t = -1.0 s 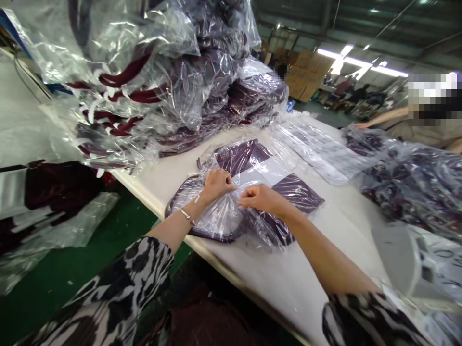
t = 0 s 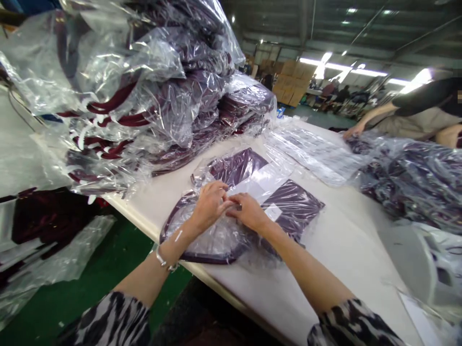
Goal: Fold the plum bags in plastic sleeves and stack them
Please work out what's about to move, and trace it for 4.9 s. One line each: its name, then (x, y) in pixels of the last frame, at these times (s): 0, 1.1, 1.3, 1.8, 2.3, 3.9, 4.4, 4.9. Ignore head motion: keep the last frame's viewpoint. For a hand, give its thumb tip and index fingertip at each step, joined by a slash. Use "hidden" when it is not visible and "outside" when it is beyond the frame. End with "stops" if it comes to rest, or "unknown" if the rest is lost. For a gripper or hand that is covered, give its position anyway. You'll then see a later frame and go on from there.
plum handbag in clear plastic sleeve: (254, 197) (257, 197) (259, 200) (261, 199) (261, 202) (260, 204) (253, 207) hidden
left hand: (232, 205)/(228, 206) (228, 214)/(225, 216) (229, 214)/(227, 216) (230, 217)/(225, 220) (226, 220)/(220, 224) (228, 209)/(229, 206) (208, 228)/(207, 216) unknown
right hand: (230, 210)/(230, 203) (230, 202)/(221, 200) (229, 201)/(222, 199) (226, 201)/(222, 204) (227, 200)/(225, 206) (218, 265)/(225, 269) unknown

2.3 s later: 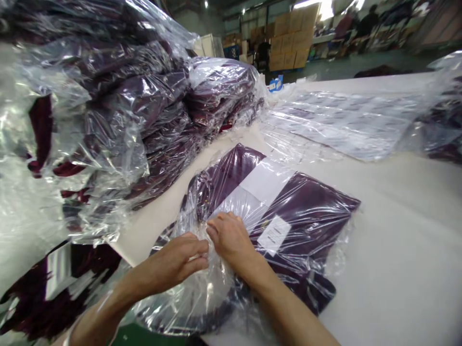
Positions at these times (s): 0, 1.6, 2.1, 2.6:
plum handbag in clear plastic sleeve: (256, 219) (249, 227) (248, 226) hidden
left hand: (206, 260)/(200, 267) (215, 236)/(215, 233) (191, 268)/(191, 251) unknown
right hand: (210, 227)/(211, 234) outside unknown

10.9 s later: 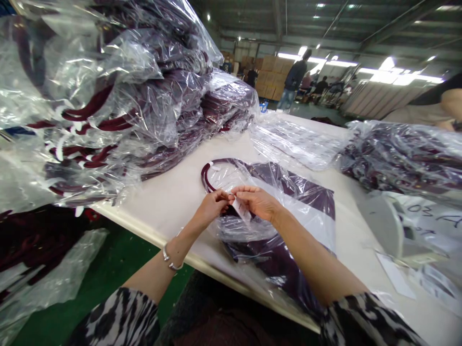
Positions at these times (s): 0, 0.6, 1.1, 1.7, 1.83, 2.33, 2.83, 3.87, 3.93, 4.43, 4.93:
plum handbag in clear plastic sleeve: (282, 226) (282, 226) (282, 226) (282, 226) (282, 226) (282, 226) (279, 222) (279, 218) (272, 214) (276, 205) (263, 223)
white paper hang tag: (241, 209) (251, 193) (245, 179) (236, 193) (237, 193) (232, 203) (230, 190) (349, 238) (354, 243) (394, 290) outside
left hand: (231, 203)/(231, 200) (230, 201)/(230, 202) (225, 201)/(228, 200) (228, 188)/(222, 190) (229, 189)/(224, 192) (230, 183)/(226, 184) (214, 188)/(212, 192) (248, 215)/(243, 211) unknown
right hand: (237, 194)/(237, 191) (246, 189)/(249, 183) (243, 180)/(248, 184) (236, 193)/(240, 197) (238, 193)/(242, 197) (229, 203)/(227, 203) (228, 194)/(226, 180) (331, 239)/(339, 245) (328, 238)/(337, 244) unknown

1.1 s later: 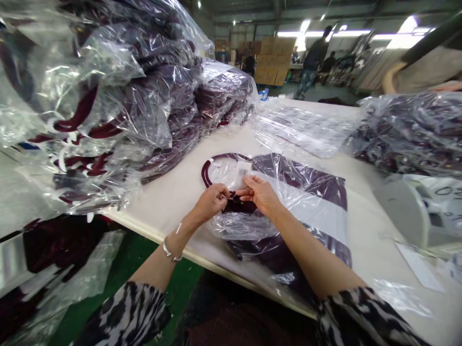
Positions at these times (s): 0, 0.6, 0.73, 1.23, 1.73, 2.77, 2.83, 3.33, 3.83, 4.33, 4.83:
plum handbag in clear plastic sleeve: (289, 216) (289, 216) (289, 216) (289, 216) (283, 217) (283, 213) (275, 209) (273, 200) (266, 218) (266, 225) (263, 234)
white paper hang tag: (243, 175) (235, 190) (236, 191) (231, 201) (229, 188) (361, 231) (366, 236) (414, 286) outside (331, 175) (345, 189)
left hand: (224, 199)/(227, 198) (225, 186)/(220, 188) (227, 187)/(222, 190) (228, 181)/(223, 182) (212, 187)/(210, 191) (247, 213)/(242, 209) unknown
right hand: (241, 177)/(246, 181) (235, 190)/(239, 194) (236, 190)/(242, 194) (229, 201)/(227, 201) (226, 193)/(224, 178) (340, 232)/(349, 238) (336, 232)/(347, 238) unknown

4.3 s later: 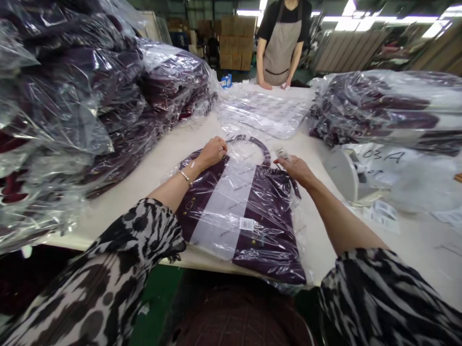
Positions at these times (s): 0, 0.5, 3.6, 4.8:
plum handbag in clear plastic sleeve: (238, 211) (232, 218) (229, 197) (224, 217)
white paper hang tag: (284, 156) (286, 168) hidden (246, 145)
left hand: (222, 153)/(226, 153) (260, 151)/(259, 160) (212, 167)/(215, 163) (216, 156)/(221, 155)
right hand: (278, 158)/(277, 162) (277, 176)/(272, 181) unknown

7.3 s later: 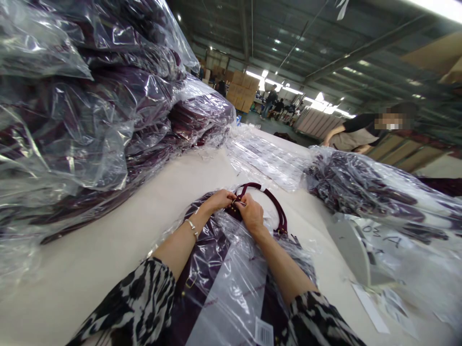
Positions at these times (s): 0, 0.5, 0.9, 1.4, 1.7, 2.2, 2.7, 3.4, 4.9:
plum handbag in clear plastic sleeve: (235, 274) (235, 278) (234, 276) (240, 258) (243, 261) (241, 266) (241, 266) (241, 266) (241, 261)
left hand: (231, 204)/(238, 206) (229, 206)/(232, 208) (228, 205)/(232, 207) (230, 199)/(232, 202) (231, 193)/(231, 196) (232, 190)/(231, 192) (231, 187)/(227, 188) (235, 197)/(232, 198) (231, 187)/(228, 189)
right hand: (238, 202)/(241, 203) (237, 202)/(241, 205) (238, 204)/(240, 205) (237, 203)/(238, 201) (241, 204)/(238, 201) (240, 205)/(237, 197) (253, 210)/(249, 199) (244, 207)/(243, 201) (252, 191)/(245, 190)

